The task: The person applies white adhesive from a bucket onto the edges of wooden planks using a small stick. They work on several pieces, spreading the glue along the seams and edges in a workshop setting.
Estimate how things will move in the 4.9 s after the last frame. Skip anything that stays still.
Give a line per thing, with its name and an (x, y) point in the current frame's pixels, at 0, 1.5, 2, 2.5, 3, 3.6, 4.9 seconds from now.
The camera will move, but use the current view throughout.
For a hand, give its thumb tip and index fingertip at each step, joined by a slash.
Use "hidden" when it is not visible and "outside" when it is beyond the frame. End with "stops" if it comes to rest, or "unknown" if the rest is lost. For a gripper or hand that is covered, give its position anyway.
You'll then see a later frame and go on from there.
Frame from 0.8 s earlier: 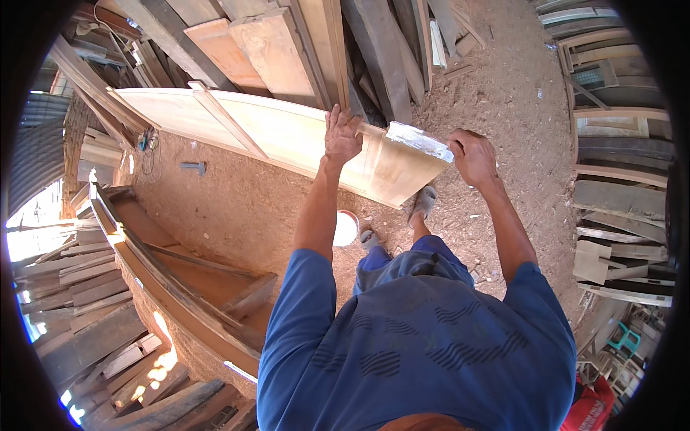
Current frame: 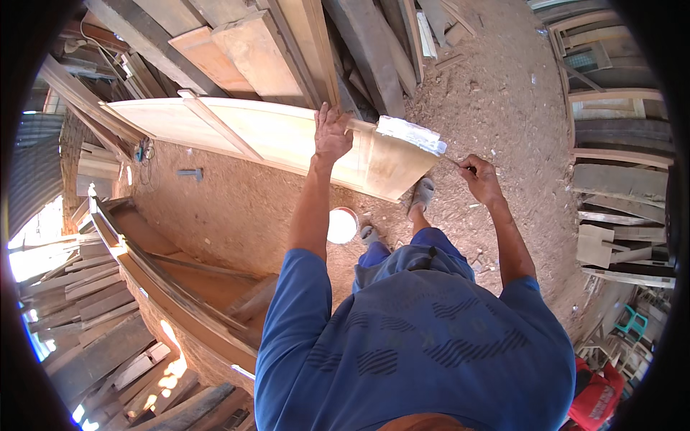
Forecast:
large light wooden panel: (282, 137) (332, 158) stops
small wooden glue stick: (444, 157) (404, 125) (399, 162) (351, 220) (341, 218) (345, 222) (431, 157)
left hand: (350, 132)/(351, 114) (343, 158)/(328, 138) (362, 280)/(353, 272) (405, 273)/(386, 271) (403, 279)/(384, 279) (401, 277)/(383, 276) (344, 190)/(331, 183)
right hand: (464, 171)/(465, 169) (435, 135)/(437, 132) (429, 175)/(427, 169) (362, 217)/(361, 215) (347, 220)/(345, 218) (356, 223)/(355, 222) (456, 166)/(452, 160)

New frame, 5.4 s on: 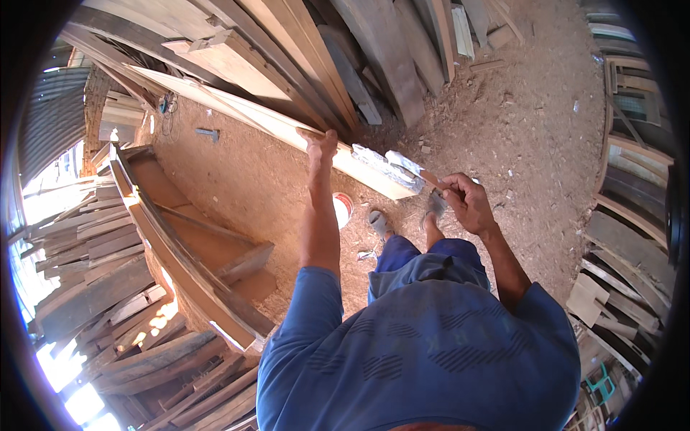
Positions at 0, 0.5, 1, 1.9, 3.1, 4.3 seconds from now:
large light wooden panel: (275, 126) (274, 133) (287, 160) (280, 165) stops
small wooden glue stick: (420, 172) (404, 193) (386, 227) (362, 219) (375, 211) (381, 237)
left hand: (329, 132)/(293, 132) (318, 150)/(285, 144) (311, 174)/(280, 162) (307, 187)/(277, 171) stops
right hand: (447, 194)/(444, 183) (434, 209)/(429, 199) (418, 246)/(413, 235) (392, 233)/(387, 227) (406, 219)/(401, 212) (409, 249)/(406, 245)

